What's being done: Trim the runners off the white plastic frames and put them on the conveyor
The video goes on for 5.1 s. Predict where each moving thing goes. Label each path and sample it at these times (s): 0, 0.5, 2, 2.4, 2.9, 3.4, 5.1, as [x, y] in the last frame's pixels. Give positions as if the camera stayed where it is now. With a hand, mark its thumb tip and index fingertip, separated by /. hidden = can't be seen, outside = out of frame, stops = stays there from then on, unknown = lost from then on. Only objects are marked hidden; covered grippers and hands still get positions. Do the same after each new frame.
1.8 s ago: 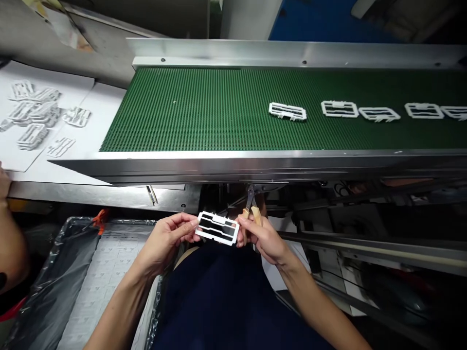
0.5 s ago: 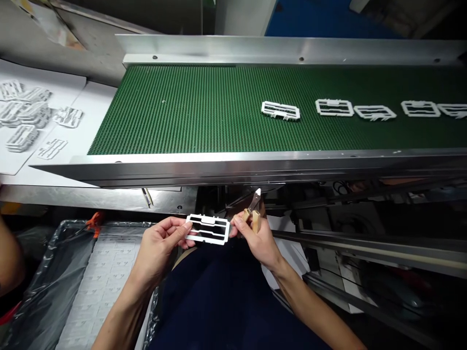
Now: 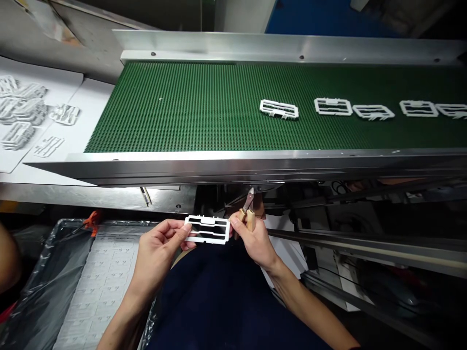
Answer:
wooden-handled cutters: [248, 209] [247, 209] [243, 211] [242, 213] [242, 216] [236, 213] [199, 231]
white plastic frame: [207, 229] [207, 231] [202, 229] [202, 231] [202, 233] [182, 225] hidden
left hand: [193, 225]/[190, 227] [192, 228]/[188, 229] [189, 223]/[185, 225] [189, 225]/[184, 227] [189, 229]/[185, 229] [170, 234]/[166, 236] [121, 281]/[122, 284]
right hand: [233, 217]/[232, 233] [232, 218]/[231, 234] [229, 221]/[228, 235] [229, 223]/[227, 234] [227, 225]/[226, 237] [221, 223]/[218, 221] [190, 237]/[197, 239]

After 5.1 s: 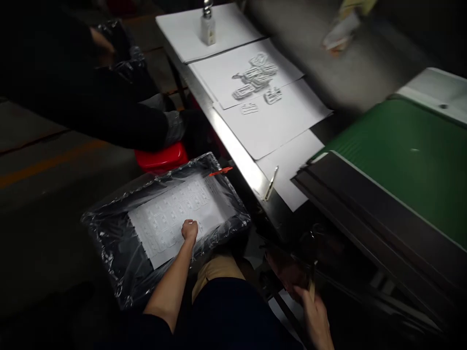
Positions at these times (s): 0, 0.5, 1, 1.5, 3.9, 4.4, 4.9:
wooden-handled cutters: [312, 284] [294, 210] [295, 200] [288, 203] hidden hidden hidden
left hand: [198, 218]/[194, 218] [190, 226]/[186, 221] [196, 224]/[191, 222] [199, 223]/[195, 222] unknown
right hand: [302, 281]/[293, 281] [283, 210]/[292, 213] [283, 199]/[299, 203] [291, 214]/[300, 211] unknown

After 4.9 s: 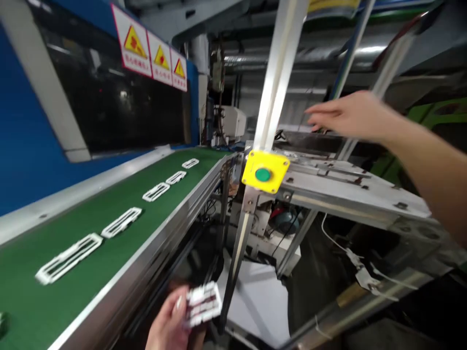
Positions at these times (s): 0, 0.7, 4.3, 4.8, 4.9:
white plastic frame: [202, 303] [226, 278] hidden hidden hidden
white plastic frame: [129, 217] [129, 217] outside hidden hidden
left hand: [188, 291]/[187, 283] [209, 277]/[209, 266] unknown
right hand: [312, 123]/[311, 117] [257, 326]/[245, 237] outside unknown

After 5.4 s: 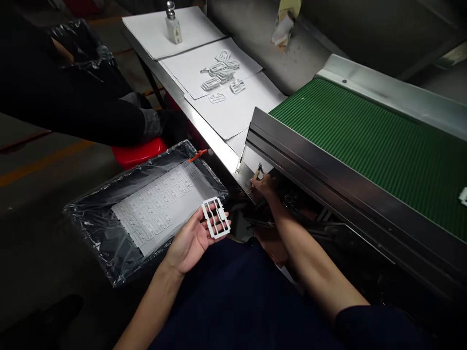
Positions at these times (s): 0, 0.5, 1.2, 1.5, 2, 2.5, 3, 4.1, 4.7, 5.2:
wooden-handled cutters: [258, 175] [269, 220] [285, 239] [287, 242] [275, 260] [288, 265] [295, 271] [306, 258] stops
white plastic frame: [216, 218] [235, 223] [254, 240] [256, 243] [257, 271] [265, 278] [270, 282] [267, 263] stops
left hand: [204, 209]/[217, 204] [226, 214]/[235, 209] [249, 216]/[248, 216] [253, 223]/[250, 227] [266, 250]/[263, 258] [270, 256]/[265, 264] [277, 259]/[268, 267] [270, 235]/[285, 247] [275, 238]/[285, 253] [273, 238]/[285, 254]
right hand: [253, 178]/[261, 177] [265, 224]/[261, 228] [266, 248]/[269, 248] [268, 250]/[272, 250] [263, 273]/[263, 268] [301, 279]/[287, 259] [312, 282]/[308, 271] [314, 269]/[305, 252] [311, 265]/[304, 254] [310, 263]/[306, 262]

